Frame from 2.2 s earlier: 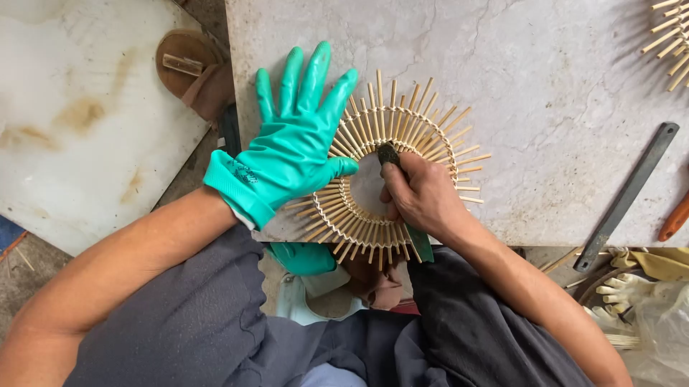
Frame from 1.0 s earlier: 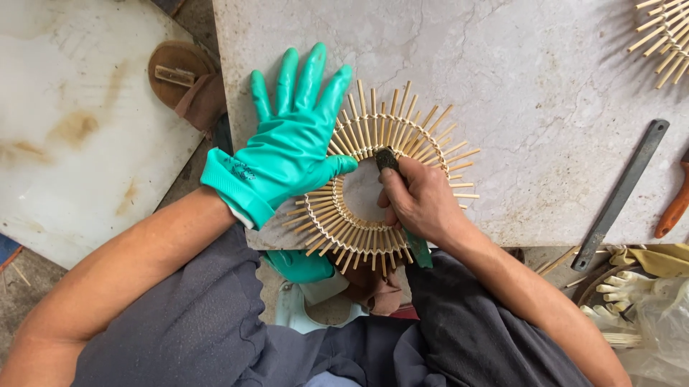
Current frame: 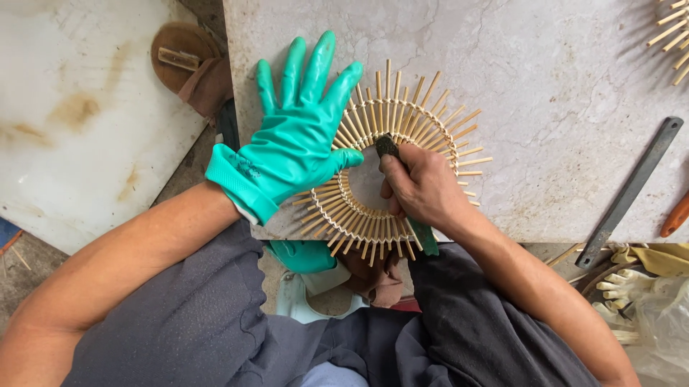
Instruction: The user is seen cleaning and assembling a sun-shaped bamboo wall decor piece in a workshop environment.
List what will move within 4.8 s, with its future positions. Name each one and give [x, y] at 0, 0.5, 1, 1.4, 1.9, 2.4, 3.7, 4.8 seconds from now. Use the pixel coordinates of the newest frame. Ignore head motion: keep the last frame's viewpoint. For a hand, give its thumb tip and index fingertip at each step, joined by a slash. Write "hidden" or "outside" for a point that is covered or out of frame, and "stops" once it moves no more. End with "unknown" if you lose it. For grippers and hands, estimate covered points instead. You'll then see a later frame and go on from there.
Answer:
left hand: [360, 162]/[355, 66] [353, 172]/[339, 68] [359, 163]/[357, 63] [360, 162]/[353, 52] [359, 164]/[374, 72] [355, 166]/[366, 79] [358, 168]/[348, 66] [343, 174]/[329, 66]

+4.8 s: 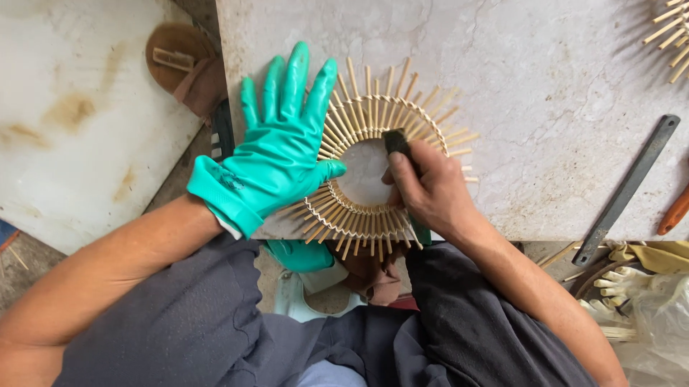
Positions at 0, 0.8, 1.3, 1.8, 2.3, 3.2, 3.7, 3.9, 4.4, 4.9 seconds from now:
sun-shaped woven bamboo frame: [372, 164] [368, 167] [368, 169] [368, 169] [370, 170] [371, 173] [369, 173] [370, 173] [371, 179] [371, 179]
green knife with dark wrapped handle: [409, 187] [394, 195] [397, 196] [398, 195] [398, 195] [395, 199] stops
left hand: [343, 174]/[328, 65] [350, 158]/[336, 46] [349, 95]/[359, 62] [353, 102]/[355, 49] [361, 148]/[360, 67] [349, 159]/[335, 78] [339, 169]/[324, 76] [342, 167]/[325, 78] [322, 125]/[325, 91] [328, 125]/[318, 83]
right hand: [394, 158]/[393, 171] [375, 160]/[378, 177] [378, 159]/[379, 179] [379, 157]/[380, 177] [378, 159]/[379, 179] [375, 166]/[379, 185] [370, 166]/[376, 185] [370, 164]/[371, 183] [370, 171]/[376, 189] [371, 172]/[376, 188]

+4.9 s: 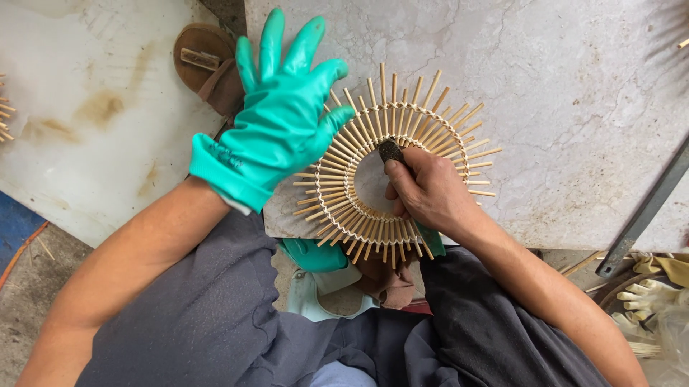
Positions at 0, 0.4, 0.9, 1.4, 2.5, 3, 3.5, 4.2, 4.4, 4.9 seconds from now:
left hand: [347, 116]/[340, 73] [359, 160]/[356, 83] [358, 161]/[347, 70] [363, 162]/[354, 53] [359, 165]/[338, 59] [358, 165]/[352, 71] [358, 164]/[357, 72] [353, 168]/[342, 68] [353, 166]/[345, 70] [356, 169]/[349, 56]

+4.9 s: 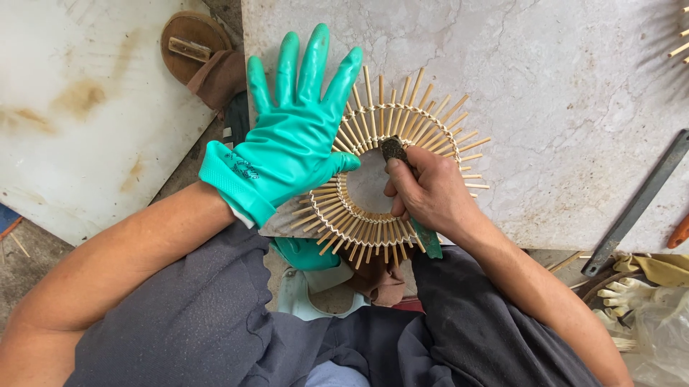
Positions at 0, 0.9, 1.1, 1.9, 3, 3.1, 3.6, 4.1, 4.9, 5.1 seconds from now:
left hand: [357, 167]/[354, 51] [360, 168]/[361, 71] [357, 168]/[355, 70] [353, 169]/[358, 89] [340, 138]/[345, 124] [340, 137]/[344, 123] [341, 128]/[352, 103] [344, 125]/[350, 111] [359, 166]/[361, 66] [359, 165]/[354, 65]
right hand: [393, 163]/[394, 183] [386, 165]/[391, 185] [391, 166]/[393, 182] [385, 164]/[391, 181] [385, 174]/[401, 182] [385, 173]/[402, 182] [387, 177]/[400, 185] [388, 172]/[403, 182] stops

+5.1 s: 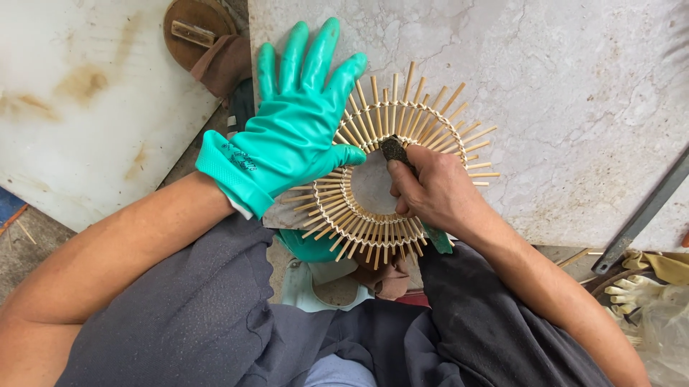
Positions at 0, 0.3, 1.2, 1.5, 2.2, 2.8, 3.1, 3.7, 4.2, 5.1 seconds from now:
left hand: [361, 160]/[357, 56] [364, 164]/[378, 71] [349, 125]/[351, 67] [354, 115]/[349, 84] [352, 129]/[363, 112] [352, 118]/[363, 107] [352, 119]/[362, 103] [325, 123]/[328, 88] [327, 117]/[323, 85] [364, 167]/[369, 93]
right hand: [393, 164]/[397, 182] [396, 168]/[401, 185] [392, 168]/[403, 182] [393, 172]/[404, 182] [395, 180]/[405, 185] [395, 172]/[407, 182] [395, 176]/[406, 184] [402, 177]/[407, 184] [403, 180]/[408, 187] [398, 177]/[401, 187]

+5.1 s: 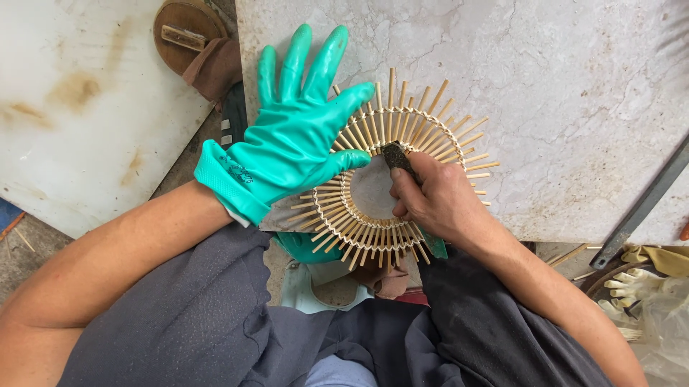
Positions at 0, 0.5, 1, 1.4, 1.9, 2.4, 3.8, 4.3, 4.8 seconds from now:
sun-shaped woven bamboo frame: [388, 175] [376, 167] [376, 168] [374, 165] [373, 166] [375, 166] [377, 166] [371, 167] [365, 169]
green knife with dark wrapped handle: [415, 201] [405, 195] [406, 195] [408, 191] [404, 193] [406, 193] [410, 187] [401, 194] [403, 208]
left hand: [362, 163]/[366, 90] [346, 155]/[341, 59] [347, 157]/[332, 52] [345, 159]/[333, 54] [347, 157]/[337, 54] [349, 157]/[344, 56] [343, 167]/[333, 59] [342, 161]/[338, 61] [332, 170]/[303, 58]
right hand: [396, 173]/[399, 184] [385, 167]/[389, 175] [386, 166]/[390, 180] [391, 166]/[392, 172] [387, 163]/[389, 178] [387, 162]/[389, 175] [391, 159]/[395, 170] [380, 163]/[385, 177] [382, 201]/[393, 197]

